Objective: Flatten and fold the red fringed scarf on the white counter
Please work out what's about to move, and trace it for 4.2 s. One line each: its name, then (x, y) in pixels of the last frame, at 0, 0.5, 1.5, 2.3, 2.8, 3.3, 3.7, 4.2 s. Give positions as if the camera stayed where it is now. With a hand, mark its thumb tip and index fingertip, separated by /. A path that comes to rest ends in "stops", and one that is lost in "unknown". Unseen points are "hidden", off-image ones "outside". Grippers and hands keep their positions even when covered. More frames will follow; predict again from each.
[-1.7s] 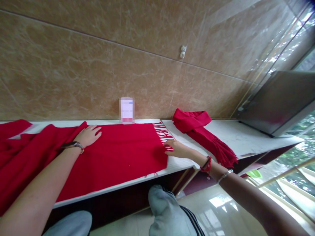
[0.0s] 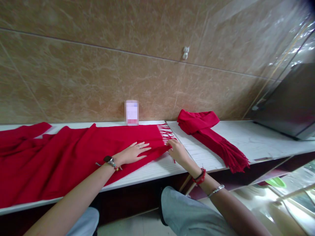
red fringed scarf: (81, 159) (86, 158) (93, 157) stops
left hand: (146, 156)/(152, 149) (148, 158)/(153, 149) (148, 150)/(150, 142) (145, 133)/(143, 128) (142, 135)/(139, 131) (141, 134)/(136, 130) (135, 132)/(129, 129) (122, 133)/(117, 129)
right hand: (170, 148)/(165, 147) (182, 149)/(174, 148) (170, 154)/(169, 146) (157, 131)/(157, 127) (159, 127)/(160, 125) unknown

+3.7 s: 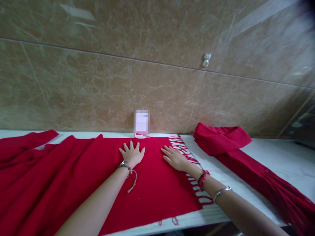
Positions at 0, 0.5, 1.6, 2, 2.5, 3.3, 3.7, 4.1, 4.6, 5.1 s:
left hand: (144, 147)/(137, 143) (128, 147)/(124, 141) (143, 169)/(146, 158) (143, 169)/(146, 158) (157, 153)/(157, 147) (170, 174)/(173, 161) (163, 159)/(161, 150) (162, 161)/(160, 152) unknown
right hand: (163, 157)/(160, 150) (164, 156)/(162, 148) (189, 172)/(184, 161) (201, 180)/(194, 168) (181, 155)/(176, 151) (242, 197)/(233, 199) (185, 157)/(179, 157) (197, 152)/(196, 155) (188, 151)/(183, 151) (175, 158)/(170, 151)

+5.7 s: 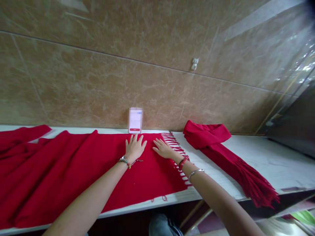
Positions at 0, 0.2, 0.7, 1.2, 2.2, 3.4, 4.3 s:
red fringed scarf: (86, 170) (86, 170) (86, 170) (86, 170) (75, 174) hidden (71, 174)
left hand: (146, 143)/(142, 138) (143, 145)/(138, 140) (140, 142)/(134, 137) (139, 144)/(134, 139) (43, 153)/(43, 147) unknown
right hand: (154, 147)/(154, 140) (161, 149)/(159, 143) (146, 144)/(146, 137) (172, 139)/(170, 136) (149, 148)/(148, 142) (113, 156)/(113, 146) (156, 135)/(153, 134)

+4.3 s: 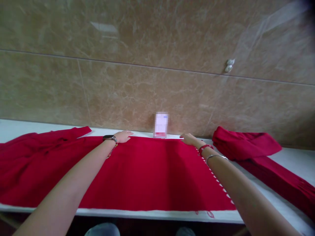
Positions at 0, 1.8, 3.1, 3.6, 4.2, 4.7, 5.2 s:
red fringed scarf: (118, 169) (97, 172) (108, 167) (108, 166) (112, 168) (115, 167) (114, 166)
left hand: (130, 138)/(133, 134) (101, 178)/(104, 177) unknown

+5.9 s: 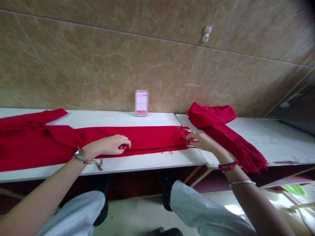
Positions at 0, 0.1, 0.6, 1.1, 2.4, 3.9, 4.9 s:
red fringed scarf: (91, 140) (91, 140) (100, 141) stops
left hand: (124, 149)/(128, 152) (124, 150)/(127, 154) (148, 140)/(150, 137) (151, 142)/(150, 133) unknown
right hand: (190, 143)/(186, 143) (190, 144)/(185, 145) (179, 136)/(174, 135) unknown

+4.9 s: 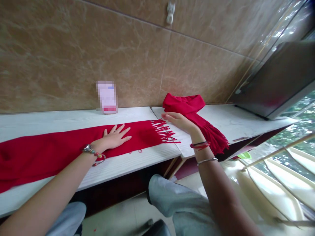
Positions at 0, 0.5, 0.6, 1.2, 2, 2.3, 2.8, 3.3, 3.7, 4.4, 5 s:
right hand: (164, 117)/(159, 116) (157, 120)/(154, 116) (151, 129)/(150, 122) (150, 131)/(149, 125) (167, 126)/(162, 124) (157, 120)/(153, 119) (157, 119)/(155, 119) (160, 119)/(156, 117) (156, 125)/(153, 125) (156, 124)/(152, 124) (158, 125)/(153, 124)

